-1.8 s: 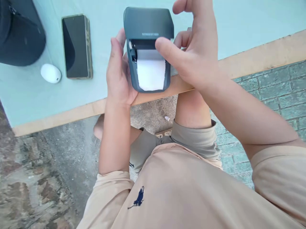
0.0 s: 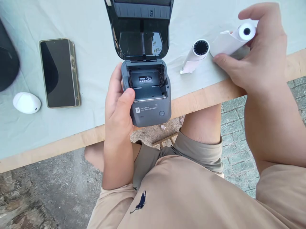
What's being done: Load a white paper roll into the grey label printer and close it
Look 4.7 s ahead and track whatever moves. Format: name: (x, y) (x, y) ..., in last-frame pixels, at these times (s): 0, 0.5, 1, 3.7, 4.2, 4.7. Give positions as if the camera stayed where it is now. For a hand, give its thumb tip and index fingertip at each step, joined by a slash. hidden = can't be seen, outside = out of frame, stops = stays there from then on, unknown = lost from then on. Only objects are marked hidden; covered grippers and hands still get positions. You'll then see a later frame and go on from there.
grey label printer: (147, 89) (148, 89) (148, 92) (151, 94) (151, 94) (147, 89)
white paper roll with narrow core: (234, 40) (242, 38) stops
white paper roll with wide black core: (196, 55) (196, 54) (154, 67) (157, 111) (157, 114) (152, 86)
right hand: (214, 64)/(235, 14) (181, 63)/(185, 44) (157, 86)/(151, 67) (163, 92)/(151, 67) (161, 114)/(144, 68) unknown

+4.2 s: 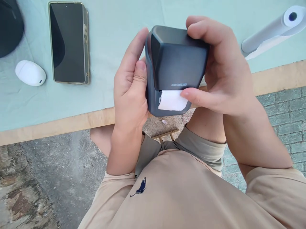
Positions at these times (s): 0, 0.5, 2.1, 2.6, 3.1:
grey label printer: (175, 73) (171, 67) (169, 68) (170, 69) (167, 70)
white paper roll with narrow core: (273, 32) (273, 32) (273, 32) (232, 40) (179, 51)
white paper roll with wide black core: (173, 99) (171, 68) (220, 49) (220, 49) hidden
left hand: (144, 59)/(145, 34) (148, 72)/(142, 32) (141, 75)/(145, 34) (143, 75)/(144, 36) (166, 51)/(165, 27)

